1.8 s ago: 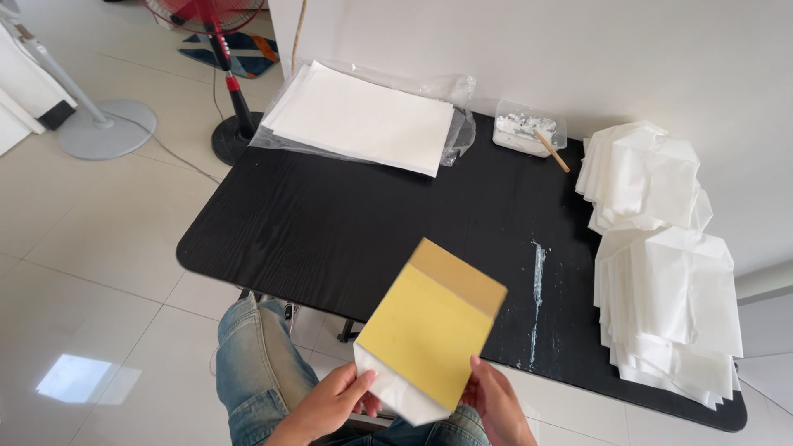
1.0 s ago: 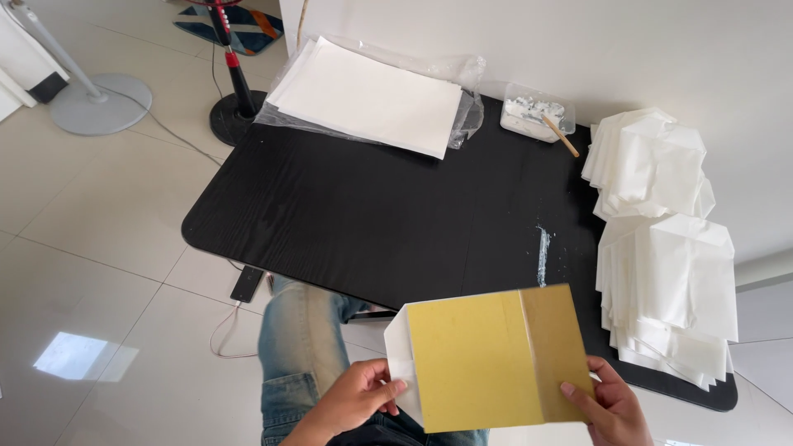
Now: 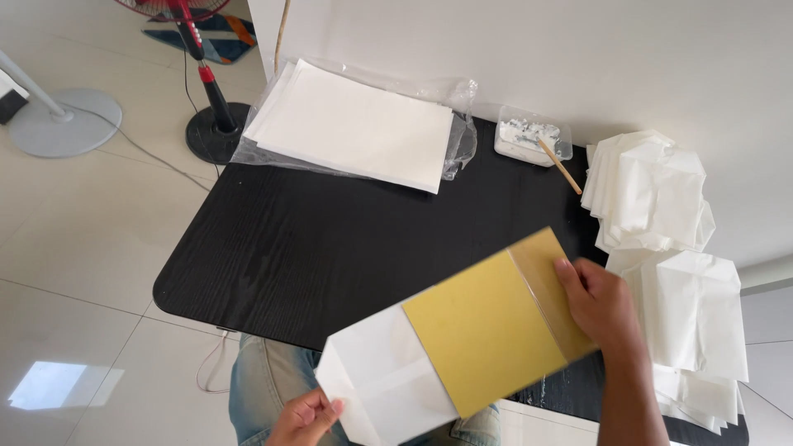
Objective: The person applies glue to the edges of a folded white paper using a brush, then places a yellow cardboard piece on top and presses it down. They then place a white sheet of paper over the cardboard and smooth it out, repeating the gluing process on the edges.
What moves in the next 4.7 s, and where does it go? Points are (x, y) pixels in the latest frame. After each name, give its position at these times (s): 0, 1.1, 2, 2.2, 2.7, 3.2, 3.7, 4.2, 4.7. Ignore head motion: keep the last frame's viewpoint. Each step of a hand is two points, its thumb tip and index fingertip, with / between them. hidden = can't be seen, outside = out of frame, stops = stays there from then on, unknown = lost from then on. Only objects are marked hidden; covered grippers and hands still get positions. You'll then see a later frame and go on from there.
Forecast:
yellow cardboard template: (496, 328) (440, 265) (440, 265) (440, 265) (447, 269) (423, 289) (435, 314) (439, 304) (441, 291)
folded white paper bag: (384, 378) (474, 360) (686, 317) (664, 308) (672, 308) (691, 311) stops
left hand: (341, 399)/(338, 416) (477, 327)/(483, 300) (451, 312)/(440, 287) (449, 311)/(440, 287) (431, 311)/(418, 276) (422, 339)/(386, 294) (408, 351)/(374, 294) (417, 293)/(411, 252) (410, 272)/(409, 244)
right hand: (561, 262)/(590, 297) (530, 362)/(534, 338) (675, 260)/(719, 234) (635, 248)/(669, 236) (663, 245)/(697, 236) (660, 296)/(707, 289) (499, 353)/(515, 320) (447, 279)/(461, 260) (430, 167)/(452, 170)

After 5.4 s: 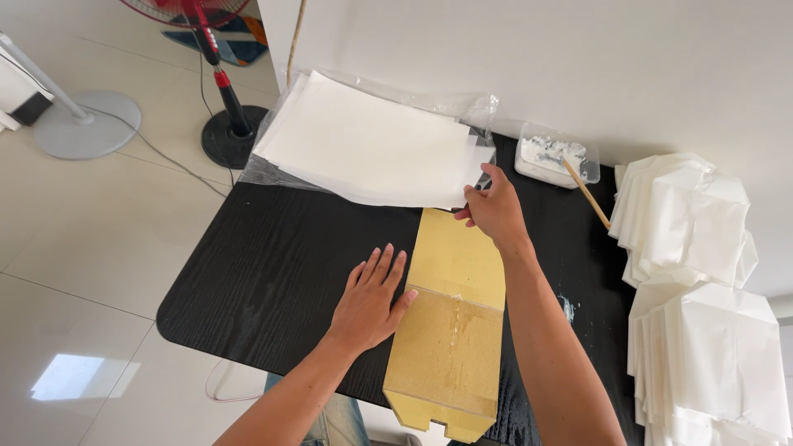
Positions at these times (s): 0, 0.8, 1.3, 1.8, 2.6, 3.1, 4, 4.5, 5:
yellow cardboard template: (451, 316) (451, 316) (478, 306) (456, 300) (441, 292) stops
white paper sheet: (378, 149) (303, 268) (283, 299) (354, 334) (409, 357) stops
left hand: (413, 294)/(404, 257) (280, 341)/(300, 332) (300, 415)/(291, 358) (346, 369)/(338, 324) (372, 366)/(372, 332) (360, 359)/(375, 335) (362, 361)/(371, 328) (378, 362)/(370, 331) (384, 367)/(372, 328)
right hand: (471, 191)/(486, 172) (438, 435)/(454, 354) (509, 413)/(510, 379) (452, 413)/(450, 382) (440, 406)/(442, 375) (443, 410)/(444, 380) (450, 393)/(447, 380) (450, 393)/(445, 380) (442, 403)/(439, 387)

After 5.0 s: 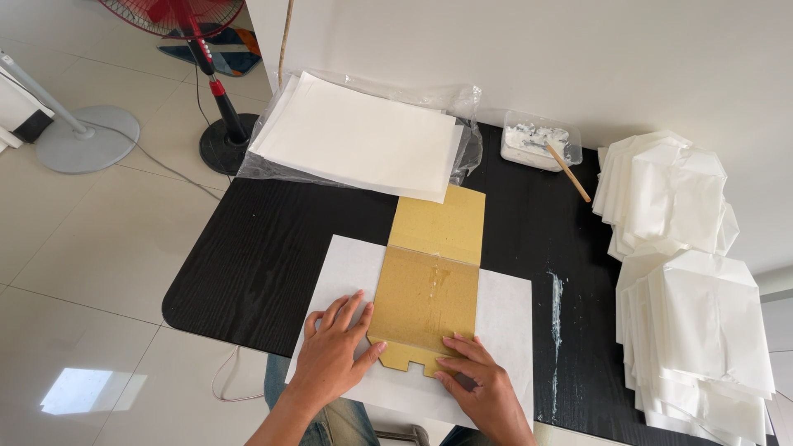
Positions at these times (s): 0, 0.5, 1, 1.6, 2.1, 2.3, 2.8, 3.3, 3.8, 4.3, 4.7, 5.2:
white paper sheet: (409, 334) (411, 339) (407, 345) (414, 341) (433, 358) (432, 345) (429, 343) (425, 344) (426, 341) (425, 331) stops
left hand: (382, 344)/(369, 309) (380, 343)/(371, 307) (300, 352)/(297, 367) (327, 274)/(327, 296) (393, 272)/(373, 283) (429, 270)/(396, 288) (402, 309)/(392, 264) (410, 361)/(403, 267) (405, 374)/(408, 289) (392, 369)/(402, 316) (362, 418)/(384, 367) (350, 389)/(379, 373)
right hand: (438, 375)/(436, 360) (437, 377)/(440, 349) (434, 378)/(439, 352) (436, 376)/(441, 350) (437, 375)/(440, 348) (438, 374)/(441, 349) (438, 376)/(441, 349) (440, 376)/(446, 341) (427, 299)/(443, 317) (422, 292)/(464, 294) stops

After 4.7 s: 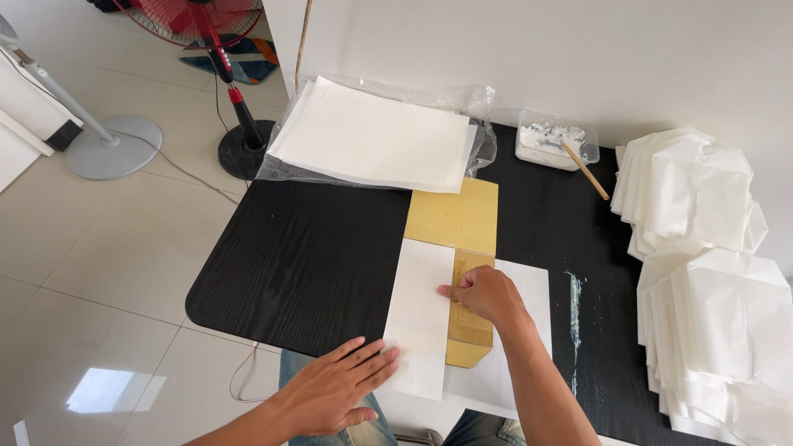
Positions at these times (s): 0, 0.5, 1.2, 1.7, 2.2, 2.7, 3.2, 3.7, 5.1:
white paper sheet: (442, 326) (445, 328) (445, 339) (444, 333) (444, 339) (436, 348) (429, 338) stops
left hand: (378, 415)/(400, 363) (366, 386)/(395, 370) (391, 375)/(396, 364) (428, 323)/(421, 272) (425, 345)/(423, 267) (418, 357)/(420, 277) (427, 359)/(423, 282) (429, 358)/(427, 282) (441, 347)/(433, 290)
right hand: (438, 290)/(479, 294) (438, 291)/(480, 295) (444, 291)/(462, 307) (450, 306)/(457, 308) unknown

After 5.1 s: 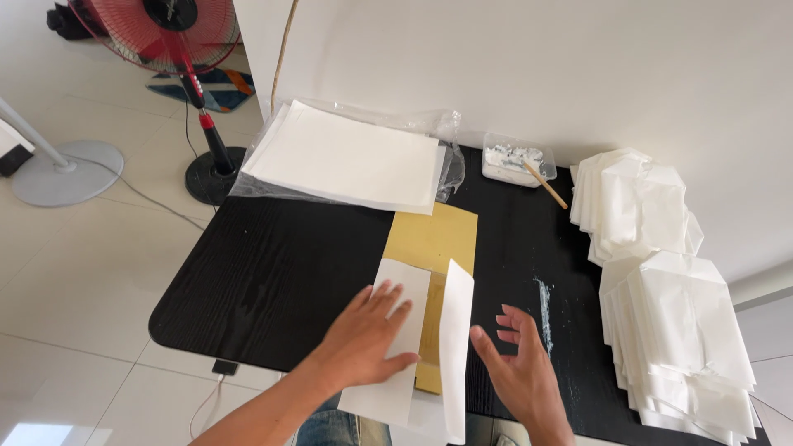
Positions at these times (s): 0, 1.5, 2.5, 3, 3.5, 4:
yellow cardboard template: (434, 275) (442, 293) (436, 253) stops
white paper sheet: (409, 347) (428, 362) (422, 351) (421, 352) (425, 338) (429, 337)
left hand: (421, 354)/(411, 299) (475, 353)/(451, 299) (417, 375)/(418, 293) (427, 379)/(431, 303) (433, 349)/(437, 295) (436, 346)/(434, 297)
right hand: (475, 331)/(504, 311) (510, 321)/(508, 330) (453, 304)/(442, 315) (441, 342)/(436, 306) (451, 327)/(445, 304) (472, 298)/(471, 282)

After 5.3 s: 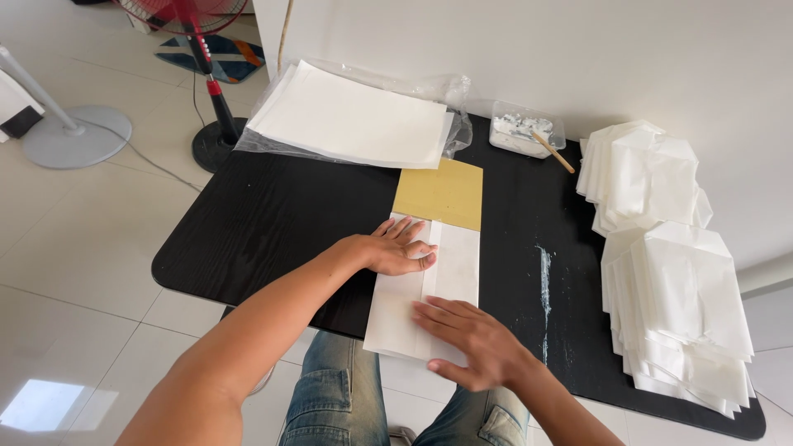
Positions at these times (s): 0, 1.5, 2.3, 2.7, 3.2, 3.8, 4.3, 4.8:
yellow cardboard template: (440, 201) (440, 201) (440, 201) (467, 235) (466, 250) (453, 257) (447, 224) (473, 210)
white paper sheet: (426, 290) (426, 288) (444, 303) (448, 302) (438, 321) (427, 327) (430, 294) (449, 299)
left hand: (436, 261)/(434, 249) (425, 281)/(433, 246) (421, 275)/(432, 239) (426, 274)/(436, 238) (425, 297)/(436, 257) (426, 301)/(429, 265) (428, 266)/(430, 234) (464, 274)/(477, 230)
right hand: (429, 366)/(414, 314) (435, 357)/(437, 330) (525, 379)/(533, 357) (521, 379)/(526, 363) (517, 379)/(519, 372) (428, 214)/(433, 193) (421, 188)/(432, 172) (600, 301)/(601, 288)

